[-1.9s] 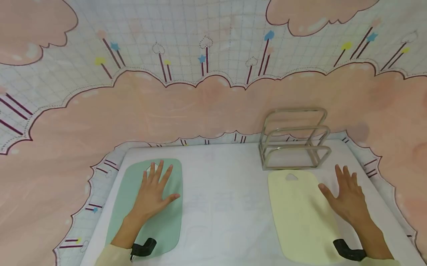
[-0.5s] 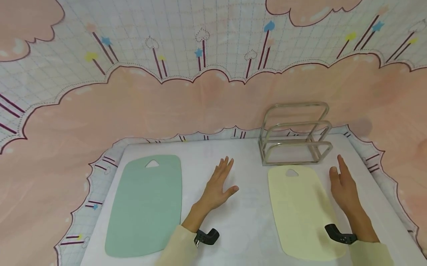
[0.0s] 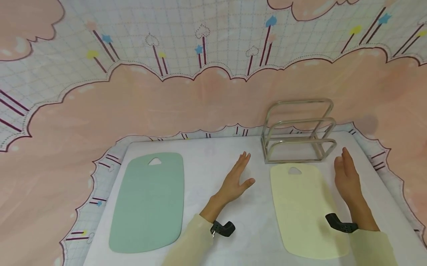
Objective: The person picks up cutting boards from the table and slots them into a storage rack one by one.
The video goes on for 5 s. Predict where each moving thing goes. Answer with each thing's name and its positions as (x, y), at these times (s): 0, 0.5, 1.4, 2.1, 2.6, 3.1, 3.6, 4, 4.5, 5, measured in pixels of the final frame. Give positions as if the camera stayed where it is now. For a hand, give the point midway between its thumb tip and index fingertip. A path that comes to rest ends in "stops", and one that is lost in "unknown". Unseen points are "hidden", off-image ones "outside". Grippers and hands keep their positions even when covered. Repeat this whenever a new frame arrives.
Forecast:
metal wire rack: (298, 133) (298, 133) (296, 133) (287, 133) (283, 134) (279, 134) (275, 135) (273, 135) (267, 135) (262, 136)
left hand: (247, 166) (260, 161) (270, 151) (261, 151) (257, 151) (253, 153) (249, 156) (247, 156) (241, 157) (236, 159)
right hand: (337, 153) (334, 148) (327, 146) (318, 146) (314, 146) (308, 147) (303, 147) (302, 148) (295, 148) (290, 148)

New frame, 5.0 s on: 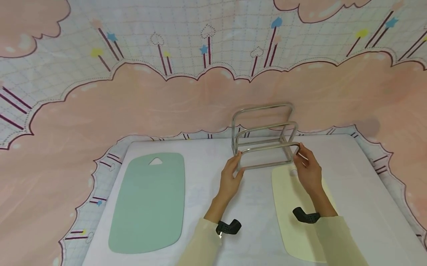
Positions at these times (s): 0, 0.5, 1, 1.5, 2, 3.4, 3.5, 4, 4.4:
metal wire rack: (265, 137) (260, 138) (254, 139) (250, 141) (246, 142) (232, 146) (231, 146) (230, 147) (228, 150)
left hand: (238, 160) (234, 162) (229, 165) (227, 168) (224, 169) (211, 175) (210, 175) (206, 176) (201, 175)
right hand: (293, 150) (289, 151) (283, 151) (280, 151) (276, 152) (263, 157) (263, 157) (259, 159) (257, 164)

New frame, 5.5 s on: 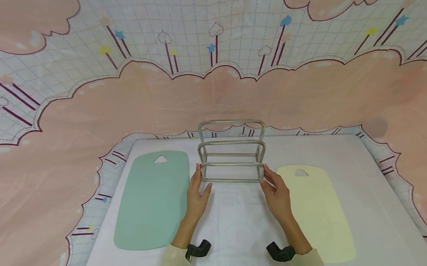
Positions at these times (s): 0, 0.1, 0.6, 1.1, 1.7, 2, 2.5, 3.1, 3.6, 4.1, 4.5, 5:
left hand: (200, 174) (200, 174) (199, 175) (195, 177) (161, 183) (145, 185) (135, 188) (127, 186) (125, 182) (126, 182) (125, 183) (120, 179)
right hand: (258, 173) (258, 173) (258, 175) (258, 176) (218, 193) (199, 199) (183, 207) (180, 205) (180, 203) (181, 201) (181, 200) (186, 192)

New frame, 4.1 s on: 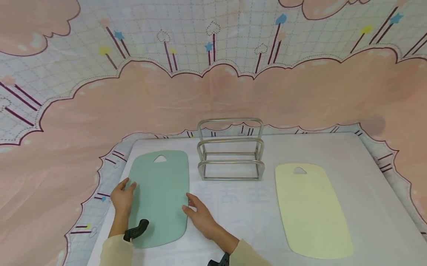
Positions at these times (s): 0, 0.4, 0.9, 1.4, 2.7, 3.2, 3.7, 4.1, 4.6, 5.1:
green cutting board: (155, 197) (156, 198) (154, 196) (152, 192) (145, 183) (142, 177) (140, 172) (139, 171) (139, 168) (137, 166)
left hand: (126, 181) (125, 181) (120, 177) (113, 174) (104, 165) (98, 163) (98, 162) (97, 163) (97, 163) (93, 165)
right hand: (181, 199) (181, 197) (185, 189) (182, 187) (178, 182) (178, 178) (178, 175) (179, 175) (181, 174) (182, 172)

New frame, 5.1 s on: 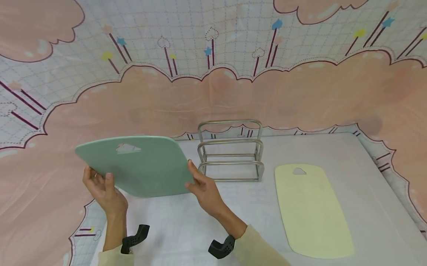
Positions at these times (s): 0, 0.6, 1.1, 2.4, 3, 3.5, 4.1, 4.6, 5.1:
green cutting board: (139, 167) (136, 167) (135, 168) (136, 146) (145, 138) (153, 137) (159, 136) (164, 134) (169, 132)
left hand: (96, 167) (98, 171) (102, 184) (103, 167) (111, 155) (121, 151) (128, 149) (132, 147) (136, 146)
right hand: (183, 173) (182, 170) (177, 160) (180, 136) (187, 129) (194, 128) (199, 129) (203, 128) (208, 129)

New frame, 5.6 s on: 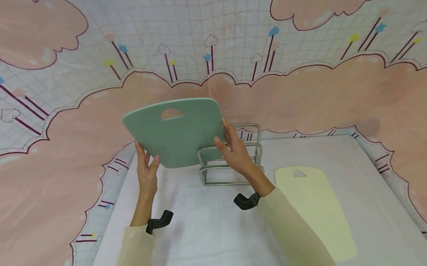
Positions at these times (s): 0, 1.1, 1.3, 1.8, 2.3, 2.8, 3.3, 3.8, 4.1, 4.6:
green cutting board: (177, 134) (192, 131) (195, 130) (202, 128) (205, 129) (209, 128) (215, 129) (218, 128) (221, 129) (225, 130)
left hand: (144, 148) (158, 143) (161, 143) (167, 140) (169, 140) (173, 139) (178, 139) (182, 139) (184, 138) (188, 139)
right hand: (215, 129) (230, 129) (233, 128) (240, 127) (246, 126) (250, 125) (256, 125) (259, 126) (262, 127) (266, 128)

